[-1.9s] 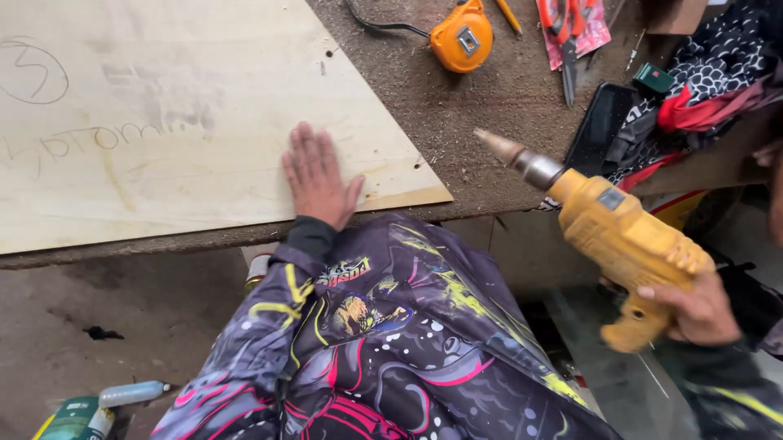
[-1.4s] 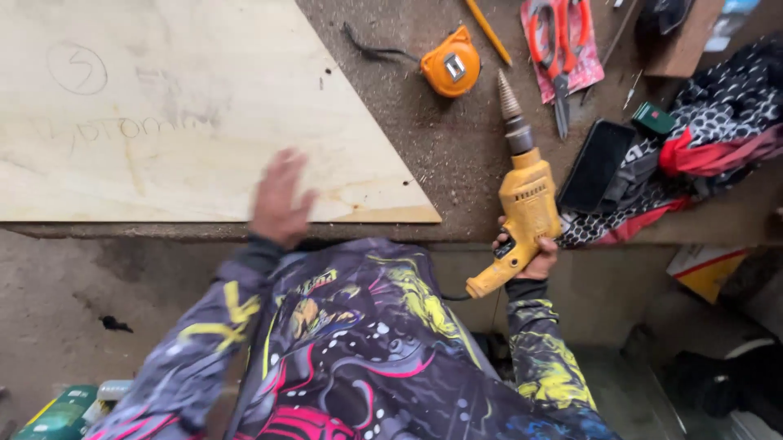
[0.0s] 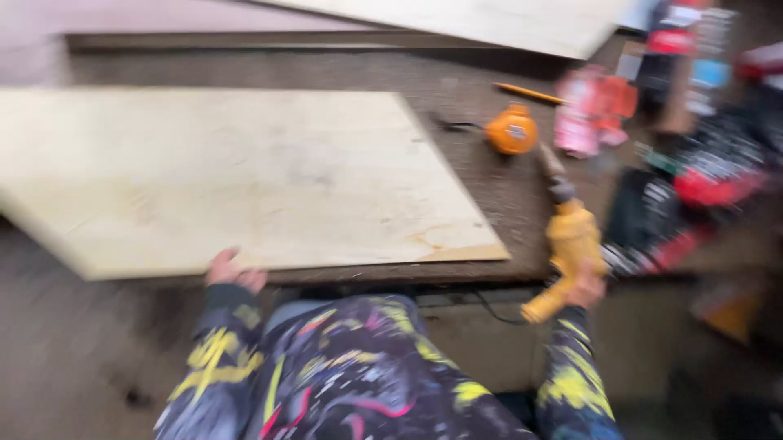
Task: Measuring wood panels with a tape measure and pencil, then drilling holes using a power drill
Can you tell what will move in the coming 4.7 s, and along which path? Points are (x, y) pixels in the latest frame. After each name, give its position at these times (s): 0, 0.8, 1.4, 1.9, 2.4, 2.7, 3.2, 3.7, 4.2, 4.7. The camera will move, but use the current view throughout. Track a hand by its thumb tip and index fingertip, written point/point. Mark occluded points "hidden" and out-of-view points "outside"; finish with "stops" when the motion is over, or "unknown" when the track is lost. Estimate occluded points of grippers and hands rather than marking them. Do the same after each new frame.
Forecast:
yellow power drill: (573, 238) (583, 239) (588, 241) stops
small trapezoid plywood panel marked 3: (226, 181) (273, 175) (278, 171) (149, 71) (188, 147) (205, 181) (215, 198) (211, 188) stops
orange tape measure: (513, 131) (513, 131) (513, 131) (513, 131) (513, 131) (513, 131) (513, 131) (521, 131) (364, 244) (392, 226)
yellow pencil: (531, 93) (531, 93) (531, 93) (531, 93) (531, 93) (531, 93) (531, 93) (531, 93) (531, 93) (466, 200)
left hand: (239, 244)/(248, 259) (257, 235)/(257, 258) (246, 243)/(262, 257) outside unknown
right hand: (589, 256)/(585, 270) (589, 222)/(610, 222) (457, 161)/(485, 177) (374, 191)/(378, 194) (366, 200)/(357, 192) (434, 229)/(426, 223) (483, 201)/(518, 196) (503, 146)/(534, 110) (534, 113)/(545, 91) (428, 218)/(429, 211)

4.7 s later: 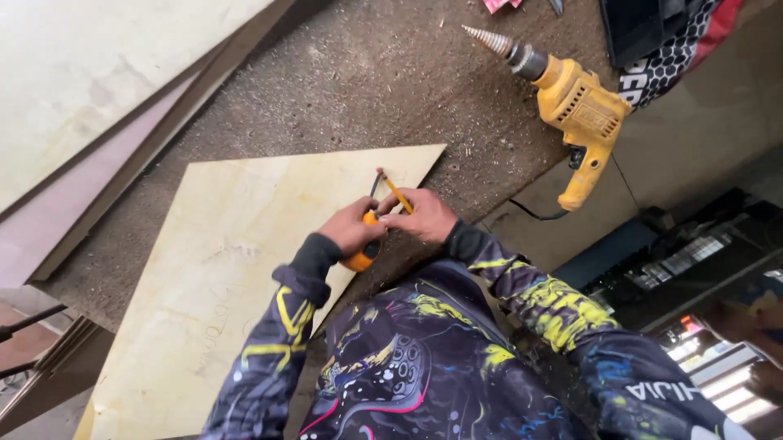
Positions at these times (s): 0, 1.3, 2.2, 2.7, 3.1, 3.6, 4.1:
orange tape measure: (362, 244) (307, 198) (309, 198) (310, 198) (304, 246) stops
yellow pencil: (396, 192) (469, 133) (432, 136) (434, 131) (438, 143) stops
left hand: (387, 237)/(384, 214) (334, 154)/(305, 164) (334, 153)/(307, 162) (322, 167)/(318, 168) (344, 215)/(317, 225) (345, 213)/(321, 225) (345, 214)/(323, 223)
right hand: (381, 224)/(380, 212) (457, 126)/(429, 135) (390, 144)/(395, 140) (394, 139)/(396, 137) (397, 145)/(397, 143) stops

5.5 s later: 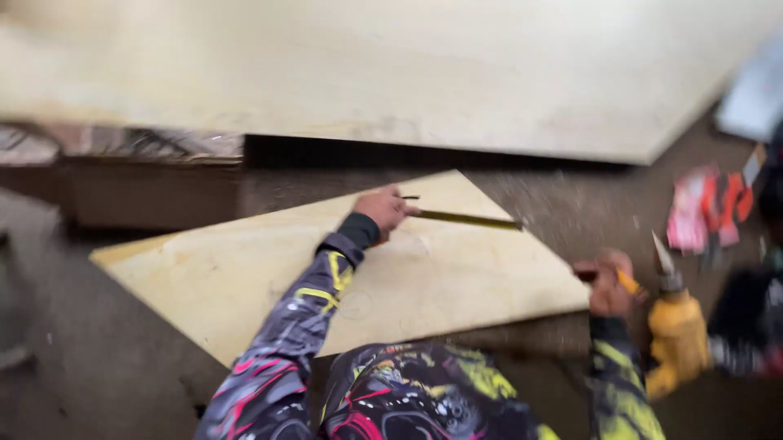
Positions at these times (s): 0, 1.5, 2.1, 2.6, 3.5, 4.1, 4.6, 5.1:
orange tape measure: (382, 230) (427, 238) (390, 221) (455, 186) (455, 186) (441, 171) (441, 164) (442, 159)
yellow pencil: (626, 281) (531, 253) (569, 220) (537, 217) (543, 225) (544, 225) (582, 226) (573, 229)
left hand: (414, 209)/(411, 215) (448, 207)/(438, 207) (421, 199)/(418, 201) (491, 182)/(479, 185) (487, 172)/(471, 172) stops
right hand: (604, 262)/(600, 259) (523, 250)/(535, 246) (558, 239)/(568, 229) (532, 222)/(537, 222) (535, 225)/(543, 226) (536, 222)/(543, 224) (559, 202)/(559, 196) (543, 212)/(548, 210)

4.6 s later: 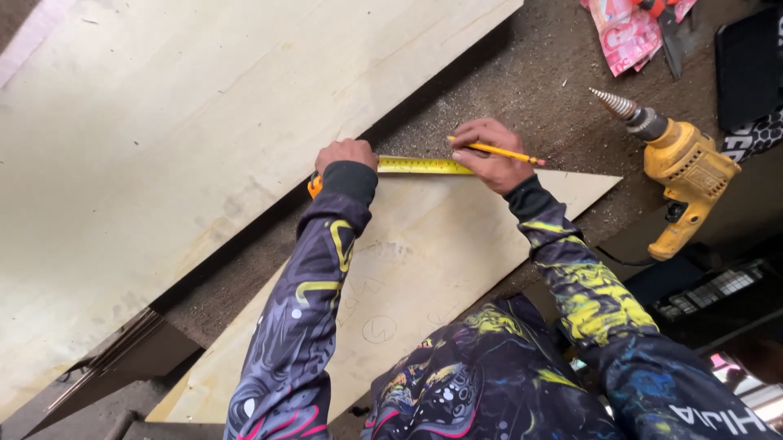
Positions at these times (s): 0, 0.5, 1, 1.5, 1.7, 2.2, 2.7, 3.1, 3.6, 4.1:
small trapezoid plywood panel marked 3: (373, 281) (373, 281) (373, 281) (373, 281) (373, 281) (373, 281) (373, 281) (373, 281) (347, 310) (353, 393)
orange tape measure: (322, 185) (319, 178) (320, 179) (355, 233) (342, 303) (346, 305) (349, 305) (379, 311) (426, 342) (435, 319)
yellow pencil: (499, 152) (498, 151) (497, 154) (516, 151) (497, 159) (496, 162) (497, 162) (502, 162) (506, 163) (450, 159)
left hand: (369, 155)/(359, 163) (367, 154)/(359, 158) (371, 153)/(358, 158) (381, 198)/(366, 207) (377, 262)/(362, 275) (375, 262)/(358, 276) (376, 260)/(359, 275) (401, 264)/(393, 272) (400, 300)/(414, 306) (418, 281)/(420, 287)
right hand: (458, 143)/(453, 136) (454, 155)/(458, 149) (452, 157)/(458, 153) (461, 148)/(464, 144) (453, 158)/(456, 153) (452, 160)/(456, 158) (451, 161)/(455, 160) (554, 147)/(549, 166) (519, 168)/(511, 157) (454, 187)/(445, 175)

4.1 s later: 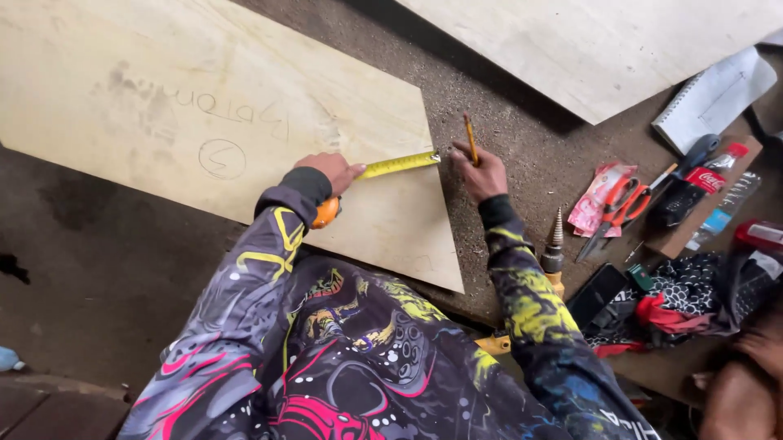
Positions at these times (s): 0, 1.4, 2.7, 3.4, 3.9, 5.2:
orange tape measure: (324, 210) (327, 215) (328, 250) (300, 242) (342, 300) (347, 287)
yellow pencil: (471, 139) (471, 129) (474, 131) (489, 139) (462, 202) (479, 217)
left hand: (364, 166)/(342, 181) (358, 166)/(335, 181) (365, 222)/(343, 225) (339, 199)/(319, 217) (381, 256)/(360, 286) (383, 256)/(358, 261)
right hand: (449, 157)/(452, 145) (426, 147)/(427, 140) (425, 148)/(428, 141) (460, 143)/(450, 163) (451, 219)/(451, 224) (438, 231)/(441, 225)

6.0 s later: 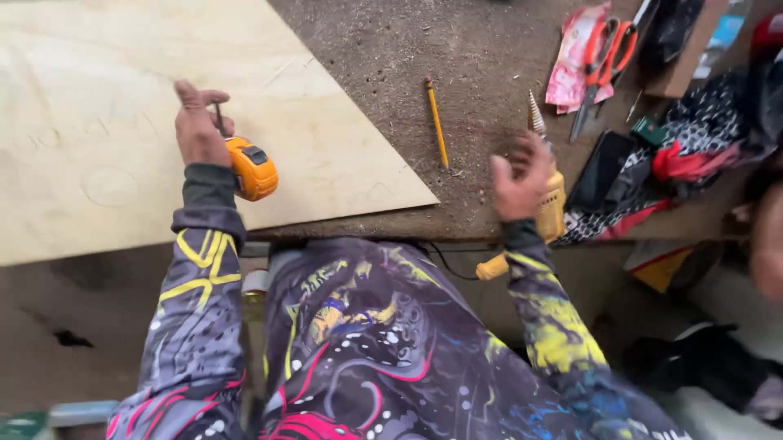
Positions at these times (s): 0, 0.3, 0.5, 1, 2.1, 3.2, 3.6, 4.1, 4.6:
yellow power drill: (547, 205) (534, 206) (538, 207) (529, 237) (452, 266) (440, 240) (441, 239) (436, 235) (454, 200)
orange tape measure: (250, 169) (234, 158) (222, 143) stops
left hand: (193, 85)/(233, 101) (217, 79)/(206, 87) (266, 110)/(251, 84) (391, 182)/(385, 137) (395, 172)/(386, 141) (374, 148)/(384, 129) (375, 146)/(384, 129) (376, 153)/(385, 134) (378, 159)/(391, 133)
right hand: (497, 159)/(530, 138) (533, 224)/(552, 232) (525, 238)/(528, 222) (519, 298)/(514, 258) (469, 343)/(494, 267) (455, 304)/(476, 223) (469, 307)/(475, 221) (456, 298)/(466, 217) (464, 273)/(475, 190)

